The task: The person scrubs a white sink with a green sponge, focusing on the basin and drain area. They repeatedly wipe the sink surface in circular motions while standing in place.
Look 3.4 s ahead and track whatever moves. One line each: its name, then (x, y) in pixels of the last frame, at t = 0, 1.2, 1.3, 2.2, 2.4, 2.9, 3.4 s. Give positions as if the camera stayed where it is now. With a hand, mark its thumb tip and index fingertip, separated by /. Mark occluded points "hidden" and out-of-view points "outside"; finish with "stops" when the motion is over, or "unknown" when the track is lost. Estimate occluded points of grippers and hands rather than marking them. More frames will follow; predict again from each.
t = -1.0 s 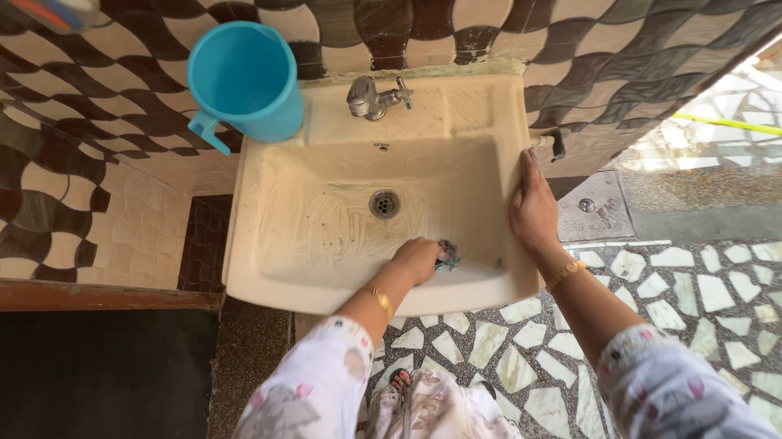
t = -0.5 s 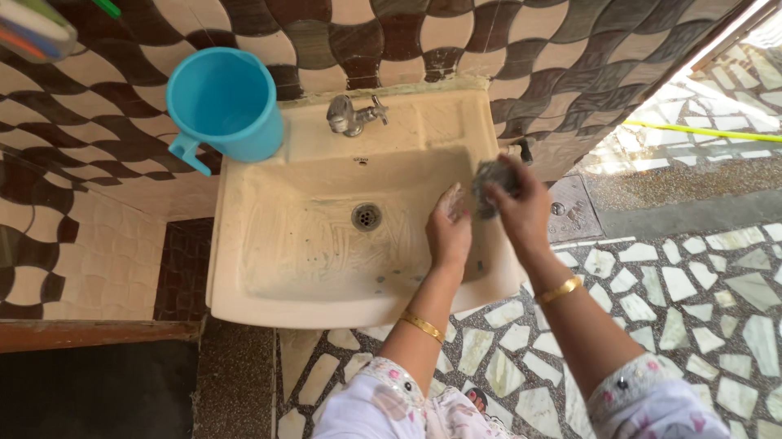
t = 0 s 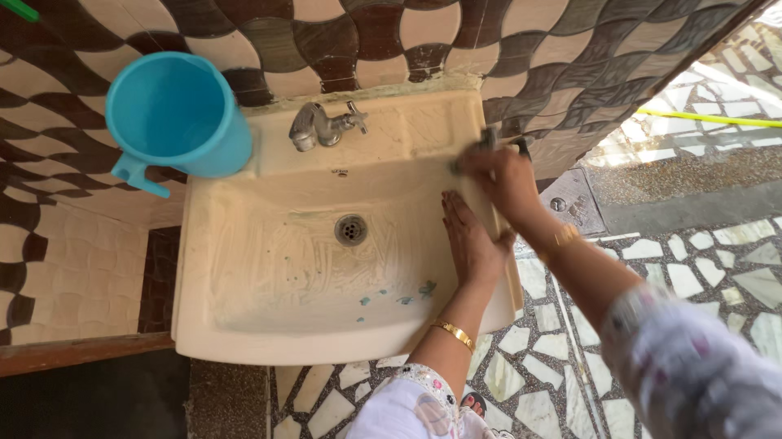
green scrubbing sponge: (474, 151) (488, 105) (486, 103) (499, 172) (480, 98) (521, 252) (491, 158)
left hand: (513, 228)/(452, 192) (478, 146)/(457, 117) (471, 140)/(455, 113) (459, 143)/(450, 112) (455, 138)/(446, 107) (475, 148)/(458, 120) (507, 207)/(465, 180)
right hand: (477, 174)/(464, 167) (486, 113)/(486, 99) (488, 111)/(487, 102) (506, 184)/(493, 169) (486, 95)/(488, 94) (527, 261)/(523, 249) (485, 163)/(491, 156)

